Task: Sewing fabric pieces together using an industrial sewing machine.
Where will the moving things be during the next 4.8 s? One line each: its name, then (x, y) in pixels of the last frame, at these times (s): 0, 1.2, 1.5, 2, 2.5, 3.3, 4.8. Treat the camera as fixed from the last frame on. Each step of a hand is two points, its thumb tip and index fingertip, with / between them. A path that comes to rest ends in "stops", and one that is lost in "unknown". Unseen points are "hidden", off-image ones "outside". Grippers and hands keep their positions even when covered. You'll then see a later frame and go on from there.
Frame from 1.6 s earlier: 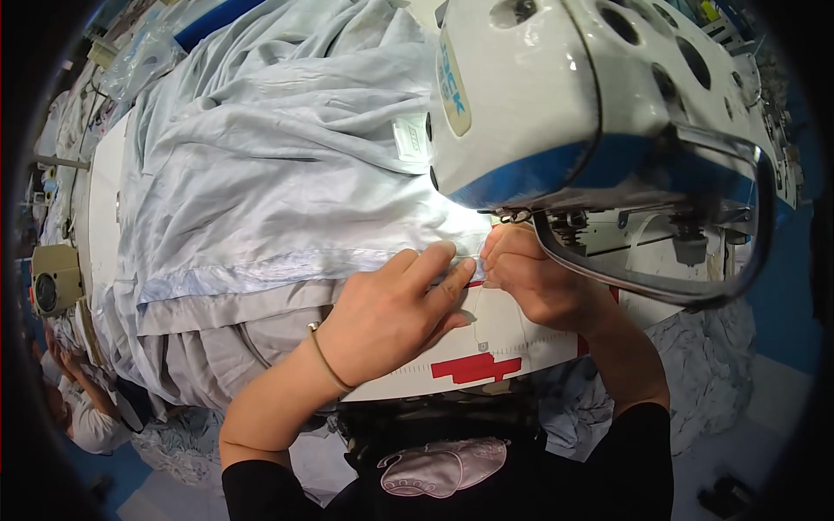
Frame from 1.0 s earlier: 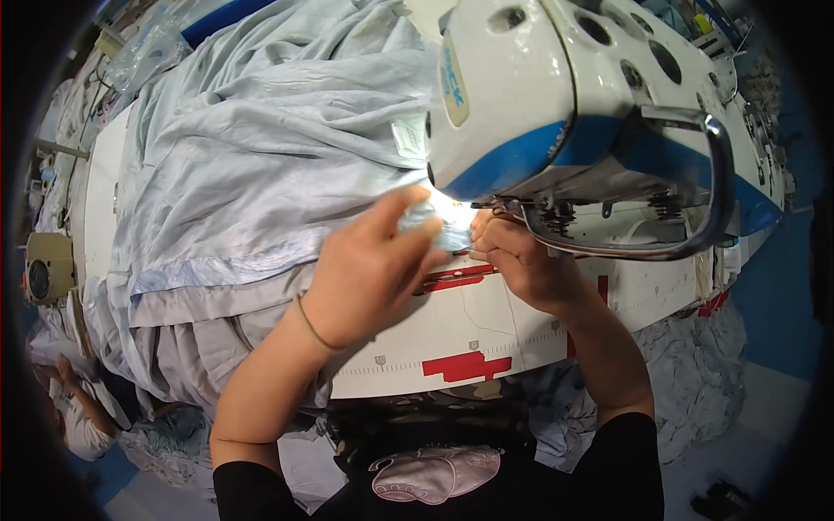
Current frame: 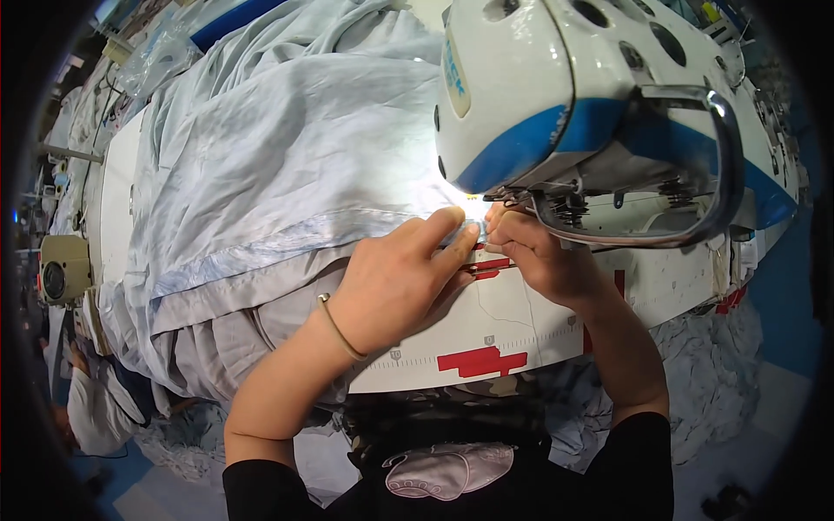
narrow white ribbon: hidden (646, 245) (652, 250) (468, 329) (393, 211) hidden hidden
left hand: (461, 281)/(472, 233) (451, 298)/(482, 275) (439, 270)/(469, 243) (447, 331)/(468, 311) (446, 263)/(457, 220) (458, 277)/(472, 211) (463, 290)/(468, 215)
right hand: (497, 242)/(501, 241) (627, 274)/(636, 281) (638, 273)/(644, 280) (511, 324)/(504, 315) (520, 213)/(511, 196) (594, 155)/(614, 126) (567, 204)/(572, 172)

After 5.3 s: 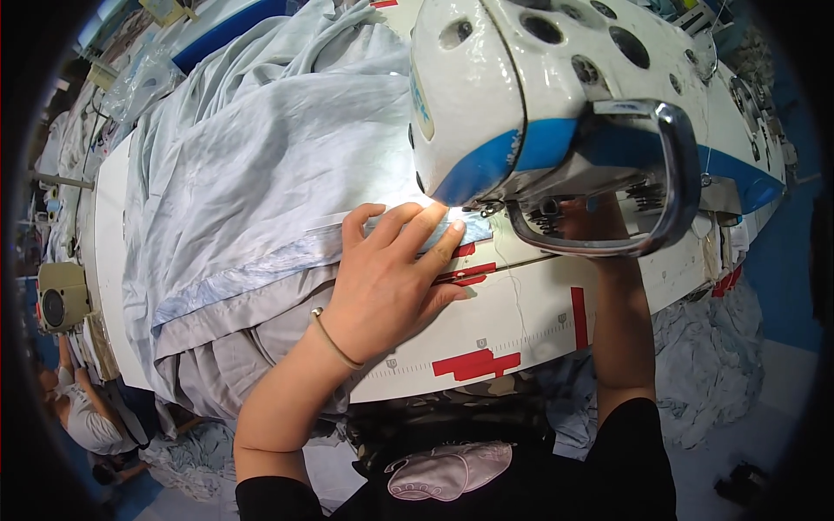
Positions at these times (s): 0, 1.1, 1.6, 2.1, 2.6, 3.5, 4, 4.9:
pale blue-gray fabric cover: (267, 182) (260, 184) (225, 212) (251, 254) (305, 339) (317, 346) (310, 335) (326, 369)
left hand: (454, 301)/(456, 231) (452, 290)/(452, 218) (334, 173)/(344, 132) (209, 371)/(207, 365) (305, 349)/(277, 307) (245, 294)/(225, 252) (374, 390)/(370, 373) (479, 462)/(482, 455)
right hand: (534, 200)/(546, 165) (548, 193)/(558, 156) (548, 184)/(552, 173) (405, 454)/(375, 425) (408, 406)/(411, 387) (470, 368)/(470, 342) (458, 422)/(452, 419) (481, 440)/(480, 436)

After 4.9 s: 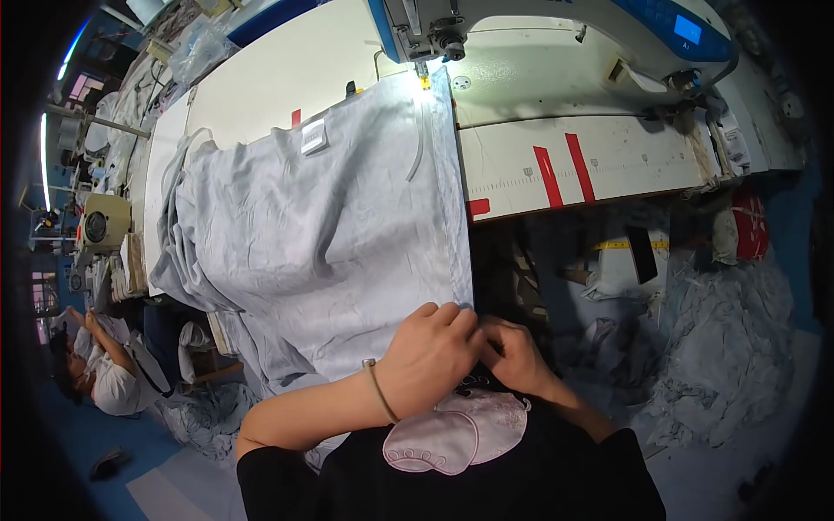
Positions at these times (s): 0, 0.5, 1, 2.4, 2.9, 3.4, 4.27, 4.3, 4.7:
pale blue-gray fabric cover: (326, 241) (328, 240) (335, 235) (331, 195) (322, 190) (318, 178) (314, 164) (315, 163) (309, 151)
left hand: (463, 355)/(466, 345) (471, 348)/(474, 336) (494, 360)/(500, 352) (427, 177)/(442, 142) (427, 181)/(442, 145) (421, 165)/(436, 134) (419, 165)/(438, 133) (418, 163)/(437, 131) (413, 145)/(434, 116)
right hand: (473, 345)/(472, 339) (496, 327)/(485, 309) (496, 301)/(486, 288) (496, 301)/(489, 296) (496, 286)/(485, 277) (495, 264)/(483, 258) (491, 231)/(478, 217) (491, 229)/(477, 215) (489, 200)/(473, 188)

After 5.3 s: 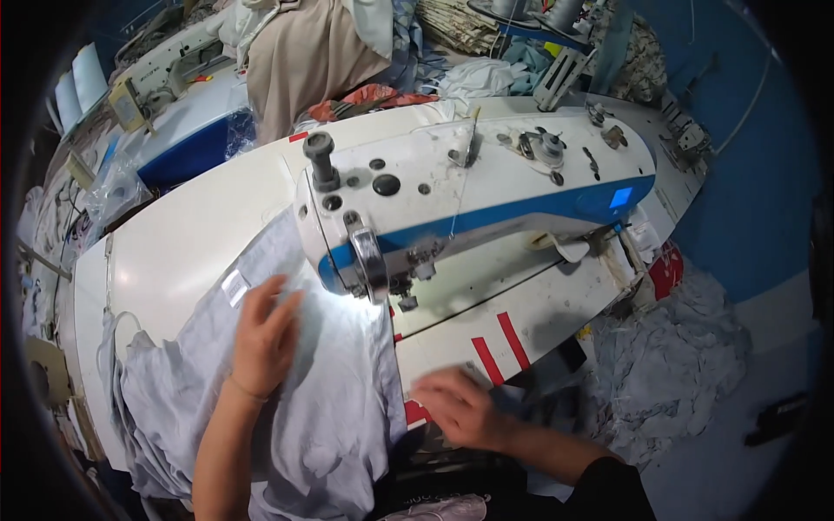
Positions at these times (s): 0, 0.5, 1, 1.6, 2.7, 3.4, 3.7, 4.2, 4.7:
pale blue-gray fabric cover: (280, 384) (279, 420) (277, 377) (283, 419) (293, 433) (280, 411) (271, 382) (268, 363) (262, 359)
left hand: (289, 330)/(292, 305) (158, 352)/(161, 343) (154, 309)/(155, 288) (434, 500)/(425, 489) (462, 499)/(459, 492) outside/(412, 516) (396, 406)/(400, 370) (380, 399)/(389, 359) (370, 389)/(387, 356)
right hand: (429, 403)/(416, 397) outside/(372, 506) (434, 445)/(434, 414) (436, 484)/(442, 490) (455, 455)/(444, 452) (453, 453)/(447, 455) (464, 459)/(456, 459) (453, 457)/(449, 458) (446, 449)/(439, 449)

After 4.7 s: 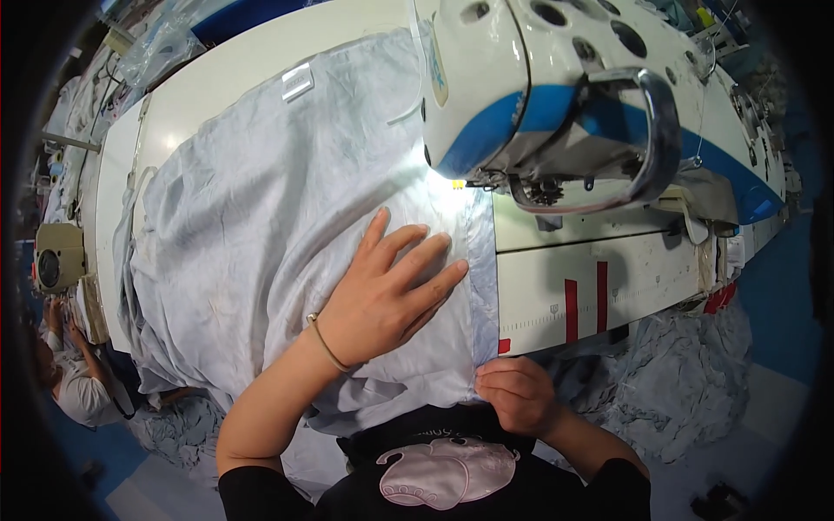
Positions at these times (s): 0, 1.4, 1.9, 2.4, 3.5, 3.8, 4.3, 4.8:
pale blue-gray fabric cover: (306, 241) (294, 225) (310, 238) (309, 232) (287, 190) (287, 186) (284, 203) (281, 197)
left hand: (428, 301)/(464, 269) (362, 117)/(350, 81) (433, 247)/(450, 209) (433, 266)/(455, 231) (438, 32)/(421, 10) (438, 29)/(418, 8) (436, 34)/(420, 11) (410, 16)/(399, 5)
right hand: (485, 391)/(480, 391) (501, 350)/(487, 345) (498, 348)/(483, 342) (497, 347)/(482, 342) (487, 345)/(481, 343) (488, 346)/(484, 345) (484, 343)/(474, 339) (486, 339)/(478, 338)

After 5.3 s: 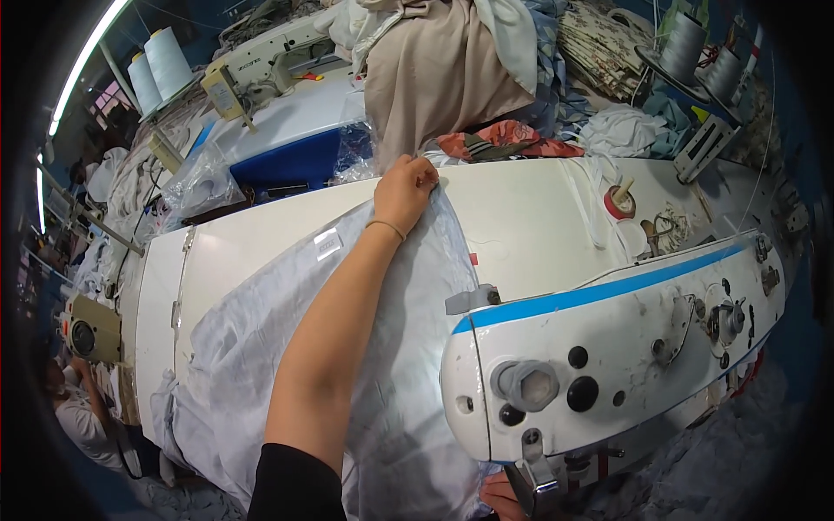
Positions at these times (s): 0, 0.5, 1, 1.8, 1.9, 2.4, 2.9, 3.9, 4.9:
pale blue-gray fabric cover: (332, 365) (329, 360) (349, 381) (353, 411) (353, 411) (343, 411) (335, 441) (323, 387) (319, 380)
left hand: (430, 184)/(430, 179) (423, 191)/(430, 187) (419, 215)/(425, 203) (462, 431)/(482, 402) (463, 430)/(483, 401) (469, 428)/(481, 401) (470, 514)/(456, 471) (452, 398)/(460, 387) (445, 395)/(453, 390)
right hand: (496, 504)/(494, 503) (496, 506)/(494, 499) (498, 501)/(487, 495) (496, 492)/(489, 488) (496, 492)/(489, 487) (498, 487)/(491, 484) (536, 341)/(536, 328) (534, 399)/(530, 393) (503, 386)/(491, 390)

